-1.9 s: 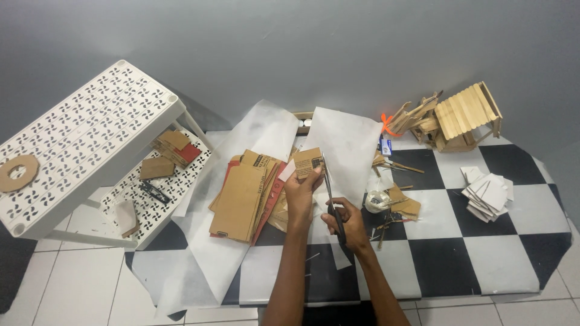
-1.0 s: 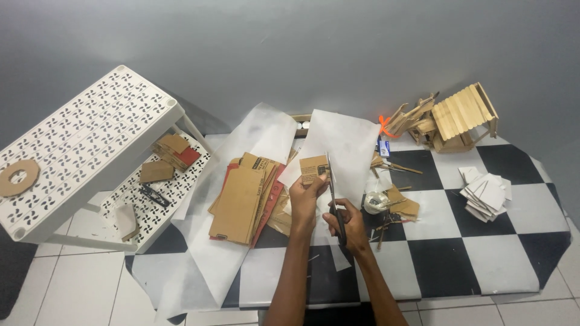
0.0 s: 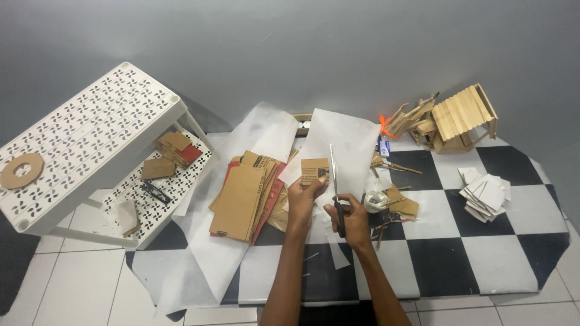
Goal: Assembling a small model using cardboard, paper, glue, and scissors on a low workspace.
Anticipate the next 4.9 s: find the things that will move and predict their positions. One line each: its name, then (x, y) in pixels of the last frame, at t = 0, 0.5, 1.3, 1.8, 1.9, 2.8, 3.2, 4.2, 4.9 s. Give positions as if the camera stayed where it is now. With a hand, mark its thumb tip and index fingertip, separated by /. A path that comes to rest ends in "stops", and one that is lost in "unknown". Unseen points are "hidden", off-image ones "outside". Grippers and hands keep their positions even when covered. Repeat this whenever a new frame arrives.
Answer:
black-handled scissors: (337, 195) (426, 156) (411, 189) stops
cardboard square with white paper backing: (314, 171) (314, 168) (326, 176) (327, 176) (331, 176) (417, 172) (488, 187) (496, 196) (493, 189)
left hand: (324, 179)/(319, 175) (312, 175)/(316, 183) (326, 186)/(319, 171) (328, 186)/(317, 172) (332, 185)/(323, 172) (405, 172)/(397, 169) (460, 182)/(459, 179) (489, 211)/(498, 206) (318, 173)/(322, 163)
right hand: (326, 207)/(334, 200) (407, 178)/(425, 170) (416, 204)/(416, 195) (430, 193)/(428, 190) (427, 182)/(423, 184) (428, 183)/(431, 177) (495, 199)/(496, 202) (473, 208)/(479, 205) (327, 200)/(326, 185)

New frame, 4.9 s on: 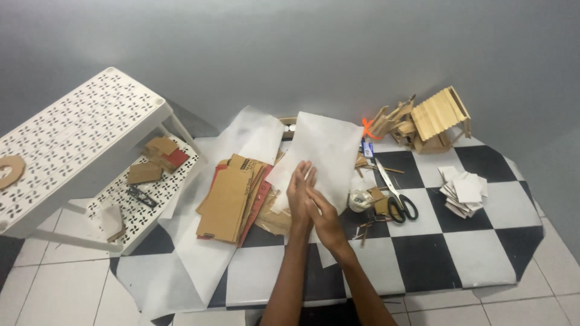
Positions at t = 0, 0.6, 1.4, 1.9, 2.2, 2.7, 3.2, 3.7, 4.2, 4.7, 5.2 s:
large white paper sheet: (324, 156) (311, 149) (312, 152) (280, 144) (292, 148) (301, 149) (288, 149) (283, 147) (278, 151) (282, 151) (283, 146)
left hand: (297, 172)/(302, 162) (260, 187)/(261, 185) (287, 183)/(278, 181) (265, 182)/(260, 185) (276, 181)/(280, 186) (292, 184)/(296, 184) (290, 177)/(291, 184) (316, 179)/(310, 168) (315, 179)/(307, 171) (315, 185)/(308, 184) (304, 190)/(291, 175)
right hand: (305, 197)/(305, 184) (323, 185)/(321, 183) (310, 190)/(304, 193) (345, 206)/(351, 202) (340, 201)/(342, 205) (354, 161)/(355, 156) (338, 150)/(344, 143) (315, 154)/(317, 149) (315, 164)/(315, 151) (318, 148)/(319, 135) (324, 139)/(325, 128)

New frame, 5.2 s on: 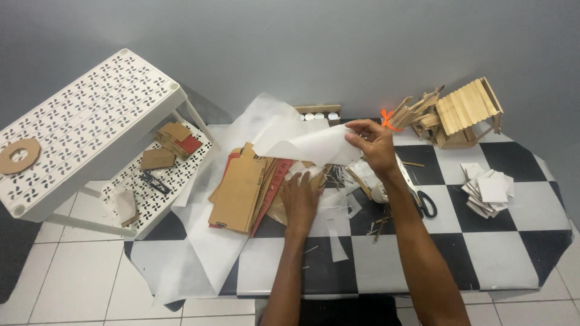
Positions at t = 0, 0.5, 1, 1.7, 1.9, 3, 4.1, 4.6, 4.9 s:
black-handled scissors: (415, 190) (415, 190) (415, 190) (415, 190) (415, 190) (415, 190) (415, 190) (415, 188) (437, 181)
large white paper sheet: (302, 143) (296, 147) (293, 154) (292, 155) (294, 155) (294, 151) (299, 116) (295, 146) (291, 146)
left hand: (321, 189)/(308, 172) (313, 190)/(302, 177) (305, 196)/(309, 188) (304, 200)/(303, 186) (306, 203)/(302, 190) (296, 187)/(290, 168) (303, 129)/(305, 115) (326, 147)/(332, 138) (333, 149)/(340, 143)
right hand: (345, 137)/(347, 126) (334, 144)/(332, 135) (309, 190)/(304, 173) (302, 185)/(308, 183) (302, 185)/(309, 184) (324, 134)/(325, 139) (415, 140)/(418, 133) (414, 209)/(421, 196) (439, 202)/(445, 184)

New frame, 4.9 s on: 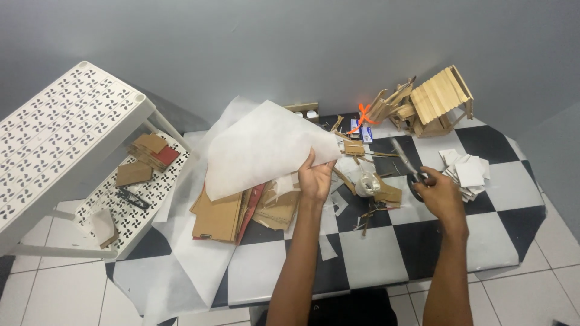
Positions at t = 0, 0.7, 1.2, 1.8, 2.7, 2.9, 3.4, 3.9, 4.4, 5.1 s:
black-handled scissors: (412, 169) (346, 199) (342, 192) (342, 191) (342, 191) (342, 191) (369, 182) (408, 176) (401, 173) (404, 177)
large white paper sheet: (267, 148) (267, 158) (264, 162) (264, 163) (265, 164) (265, 164) (258, 160) (256, 161) (290, 137) (331, 131)
left hand: (310, 147)/(316, 140) (327, 168)/(321, 165) (335, 182)/(319, 174) (340, 188)/(322, 177) (338, 189)/(318, 178) (337, 188)/(319, 178) (319, 191)/(307, 186) (314, 199)/(300, 186) (316, 167)/(306, 146) (297, 153)/(294, 156)
right hand: (416, 190)/(421, 171) (345, 215)/(341, 200) (342, 204)/(338, 195) (340, 201)/(337, 194) (339, 204)/(341, 196) (338, 204)/(341, 197) (364, 198)/(370, 181) (407, 192)/(414, 184) (390, 161)/(394, 153) (343, 143)/(349, 125)

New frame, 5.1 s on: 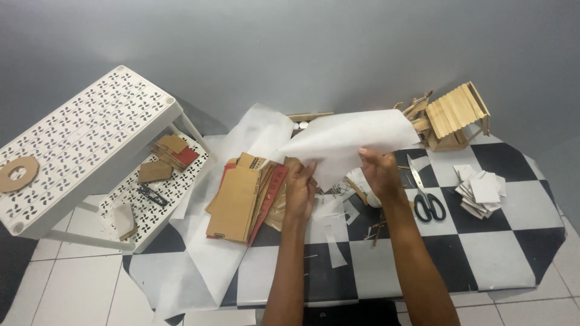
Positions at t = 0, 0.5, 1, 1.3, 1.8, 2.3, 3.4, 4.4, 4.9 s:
large white paper sheet: (349, 140) (353, 135) (319, 136) (320, 137) (322, 137) (323, 142) (330, 143) (333, 146) (340, 142)
plain brown cardboard square: hidden hidden hidden hidden (341, 167) (323, 180) (328, 176) (326, 172) (328, 165)
left hand: (315, 160)/(311, 163) (306, 144)/(306, 135) (297, 163)/(283, 149) (303, 169)/(284, 155) (308, 169)/(296, 156) (320, 181)/(305, 167) (324, 176)/(322, 167) (321, 169)/(302, 157) (329, 173)/(323, 153)
right hand: (360, 152)/(366, 135) (367, 155)/(373, 140) (369, 165)/(363, 158) (368, 161)/(366, 157) (351, 176)/(355, 167) (334, 185)/(338, 180) (342, 177)/(344, 180) (338, 176)/(337, 177) (341, 171)/(340, 172)

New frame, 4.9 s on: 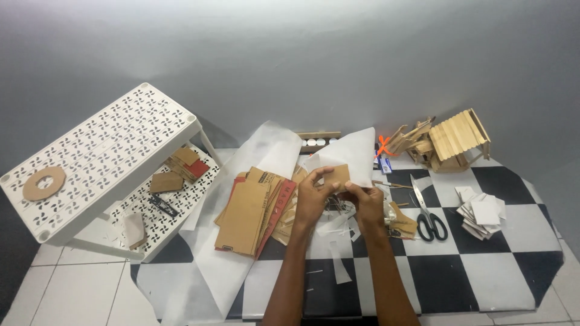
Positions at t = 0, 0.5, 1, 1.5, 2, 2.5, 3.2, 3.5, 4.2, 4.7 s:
large white paper sheet: (348, 157) (352, 159) (353, 159) (352, 158) (353, 159) (356, 159) (357, 159) (358, 157) (351, 130) (337, 142)
plain brown cardboard square: (336, 178) (337, 181) (340, 183) (342, 185) (344, 185) (344, 184) (345, 184) (344, 183) (338, 146) (322, 168)
left hand: (338, 186)/(332, 167) (339, 190)/(332, 171) (337, 188)/(334, 173) (341, 193)/(337, 176) (338, 189)/(323, 172) (338, 186)/(339, 175) (346, 193)/(339, 175) (344, 191)/(339, 173) (339, 152)/(331, 136) (322, 173)/(315, 159)
right hand: (349, 185)/(348, 186) (348, 185)/(348, 189) (353, 187)/(352, 190) (353, 188)/(353, 191) (355, 188)/(354, 193) (356, 187)/(355, 192) (358, 189)/(355, 194) (361, 189)/(358, 197) (423, 225)/(435, 214) (420, 221)/(418, 207)

